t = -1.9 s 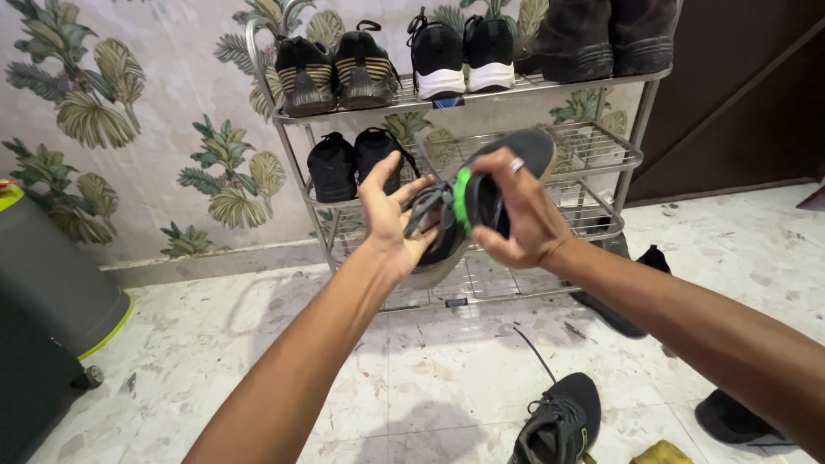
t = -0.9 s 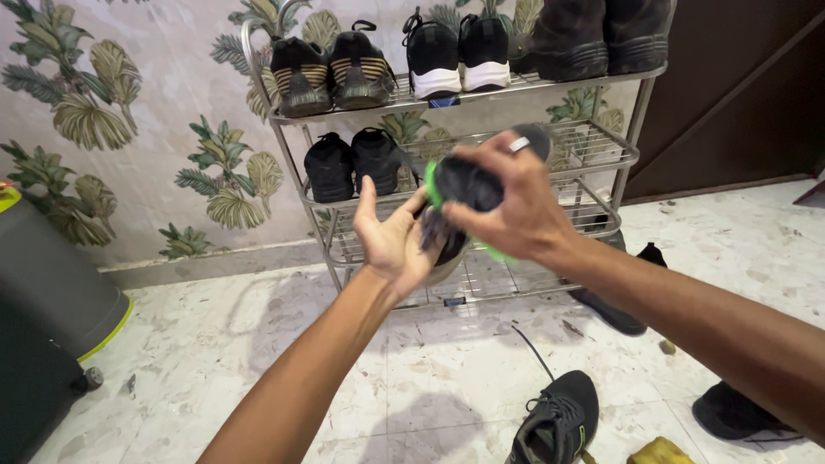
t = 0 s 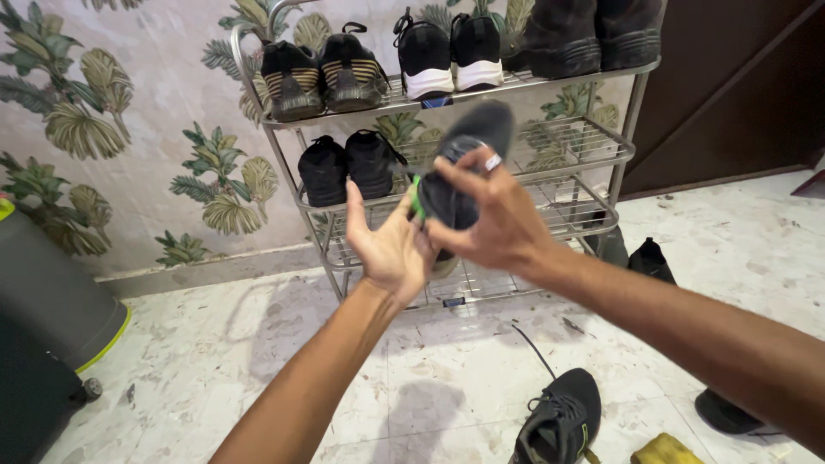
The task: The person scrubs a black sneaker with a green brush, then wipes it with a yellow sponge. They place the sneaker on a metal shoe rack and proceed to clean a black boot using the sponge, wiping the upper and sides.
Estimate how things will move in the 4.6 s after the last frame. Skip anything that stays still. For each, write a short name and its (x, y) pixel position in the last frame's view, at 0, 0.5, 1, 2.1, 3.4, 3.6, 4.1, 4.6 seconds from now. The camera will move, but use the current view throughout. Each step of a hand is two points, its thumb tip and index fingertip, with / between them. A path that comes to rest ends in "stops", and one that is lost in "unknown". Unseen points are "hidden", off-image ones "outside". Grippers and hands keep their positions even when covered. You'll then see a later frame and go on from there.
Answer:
black Campus sneaker: (467, 161) (461, 159) (453, 210) (462, 235) (480, 398) (482, 408) (495, 407) (455, 317)
black Campus sneaker: (559, 420) (559, 420) (559, 420) (559, 420) (559, 420) (543, 431) (549, 441) (505, 362)
green-bristled scrub brush: (445, 202) (445, 194) (461, 182) (493, 197) (519, 367) (512, 372) (529, 380) (526, 326)
left hand: (347, 185)/(431, 175) (368, 190)/(424, 182) (377, 195)/(422, 189) (406, 230)/(430, 221) (539, 457)/(472, 407) (556, 463)/(486, 414) (542, 459)/(516, 446) (497, 353)/(478, 339)
right hand: (432, 225)/(444, 163) (435, 212)/(442, 154) (445, 208)/(452, 151) (470, 199)/(481, 159) (501, 372)/(502, 338) (496, 379)/(497, 343) (514, 384)/(518, 349) (510, 321)/(519, 295)

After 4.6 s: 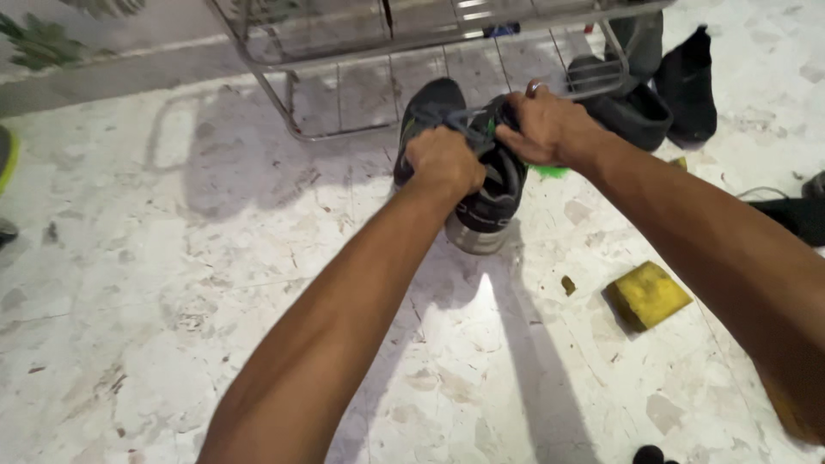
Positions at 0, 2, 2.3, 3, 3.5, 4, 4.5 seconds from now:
black Campus sneaker: (428, 129) hidden outside outside outside outside outside
black Campus sneaker: (490, 187) hidden outside outside outside outside outside
green-bristled scrub brush: (518, 139) (509, 110) (497, 115) (484, 169) (487, 168) (468, 185) hidden
right hand: (498, 132)/(514, 98) (469, 82)/(483, 68) (454, 94)/(468, 76) (429, 149)/(438, 136) (427, 152)/(447, 135) (440, 176)/(434, 148) (442, 248)/(427, 215)

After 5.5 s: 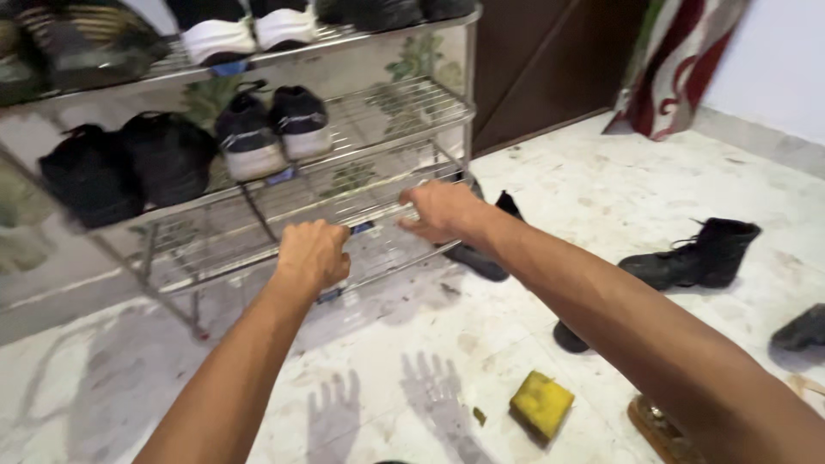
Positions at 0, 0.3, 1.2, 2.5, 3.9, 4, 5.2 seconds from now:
black lace-up boot: (693, 262) (693, 262) (693, 262) (693, 262) (565, 281) (509, 302) (394, 409)
left hand: (342, 259)/(339, 248) (409, 232)/(408, 218) (508, 253)/(513, 236) (520, 264)/(523, 258) (518, 288)/(521, 230) (467, 332)/(460, 300) (394, 306)/(351, 296)
right hand: (403, 231)/(405, 209) (506, 189)/(513, 188) (715, 195)/(718, 220) (771, 257)/(776, 247) (545, 255)/(551, 238) (495, 280)/(496, 265) (354, 373)/(381, 367)

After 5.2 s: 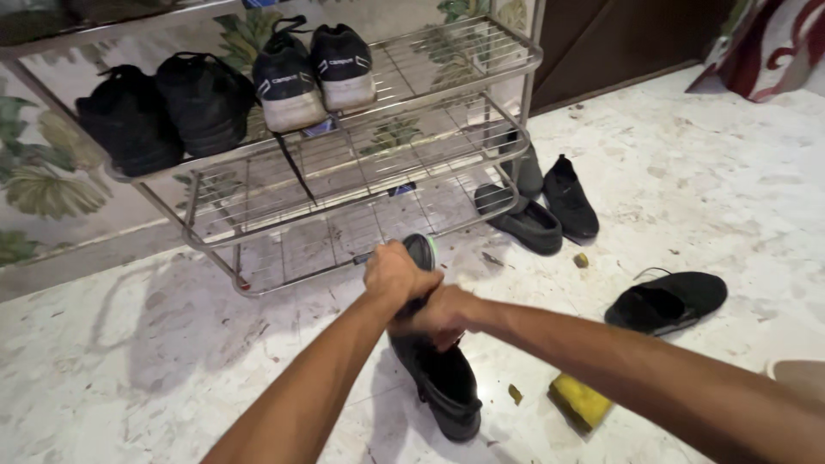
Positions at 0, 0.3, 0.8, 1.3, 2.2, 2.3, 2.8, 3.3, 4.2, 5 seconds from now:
green-bristled scrub brush: (419, 254) (470, 286) (534, 301) (549, 328) stops
yellow sponge: (580, 402) (580, 402) (580, 402) (579, 410) (802, 359) (808, 377) (772, 411) (774, 370) (785, 376) (773, 396)
black lace-up boot: (438, 374) (438, 374) (428, 367) (473, 413) stops
left hand: (442, 274)/(397, 260) (483, 298)/(444, 304) (439, 387)/(444, 346) (442, 340)/(449, 321) (585, 269)/(590, 253) (592, 271)/(601, 257) (591, 296)/(600, 286) (612, 302)/(623, 293) (610, 300)/(619, 292) (582, 297)/(588, 290)
right hand: (399, 338)/(424, 334) (465, 306)/(478, 305) (537, 307)/(559, 292) (556, 411)/(544, 333) (770, 350)/(784, 321) (778, 369)/(805, 343) (762, 424)/(740, 389) (769, 394)/(761, 367) (771, 394)/(786, 377) (765, 389)/(796, 422)

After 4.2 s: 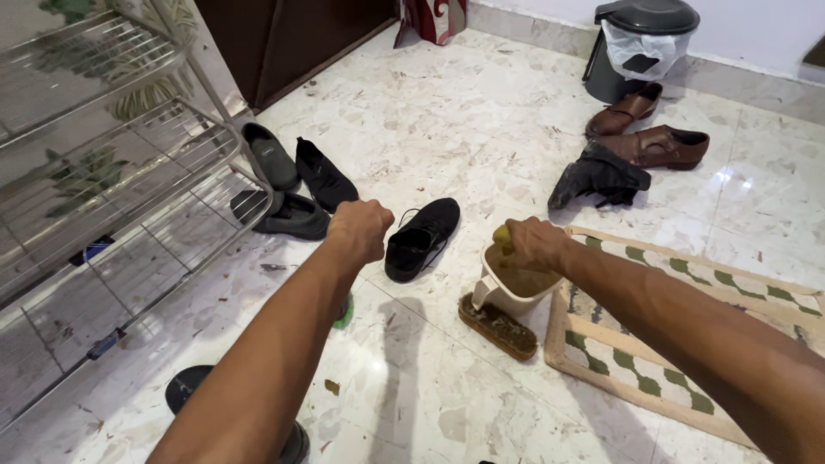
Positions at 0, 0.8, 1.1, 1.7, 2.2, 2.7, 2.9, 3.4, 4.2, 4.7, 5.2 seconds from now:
yellow sponge: (511, 240) (508, 258) (504, 256) (510, 260) (393, 220) (178, 356) (180, 353) (229, 372) (236, 385) (243, 386) (256, 404)
black lace-up boot: (232, 415) (232, 415) (232, 415) (232, 415) (240, 431) (213, 451) (182, 463) (207, 448) (207, 451) (222, 439) (226, 435)
left hand: (371, 244)/(378, 233) (350, 252)/(354, 243) (328, 278)/(333, 268) (245, 385)/(240, 363) (231, 422)/(244, 378) (218, 422)/(213, 402) (228, 418)/(207, 396) (250, 452)/(220, 430) (255, 445)/(240, 423) (256, 432)/(249, 416) (251, 374)/(265, 384)
right hand: (503, 259)/(510, 241) (500, 256)/(523, 270) (495, 260)/(514, 266) (502, 258)/(525, 270) (389, 236)/(397, 210) (204, 367)/(196, 322) (209, 363)/(202, 319) (218, 365)/(229, 341) (226, 378)/(239, 351) (232, 394)/(255, 342) (232, 395)/(269, 367)

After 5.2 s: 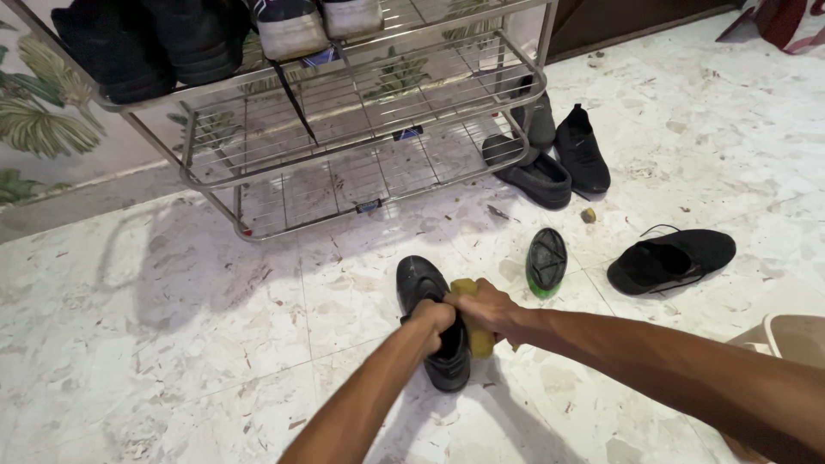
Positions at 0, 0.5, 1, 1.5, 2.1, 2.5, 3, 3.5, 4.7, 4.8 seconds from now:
yellow sponge: (473, 317) (460, 331) (474, 265) (475, 235) (453, 238) (447, 263) (453, 268) (452, 241) (441, 255) (442, 263)
black lace-up boot: (434, 325) (430, 322) (424, 312) (428, 299) (425, 291) (417, 295) (416, 296) (418, 295) (407, 293) (407, 294)
left hand: (453, 293)/(452, 307) (422, 290)/(438, 295) (417, 303)/(433, 318) (415, 270)/(420, 288) (415, 257)/(431, 278) (416, 261)/(402, 274) (421, 260)/(413, 272) (412, 257)/(406, 272) stops
right hand: (448, 299)/(471, 296) (435, 330)/(458, 299) (468, 269)/(482, 239) (466, 256)/(486, 210) (447, 250)/(457, 224) (441, 274)/(452, 242) (446, 276)/(461, 245) (437, 252)/(452, 226) (431, 269)/(438, 246) (433, 276)/(441, 252)

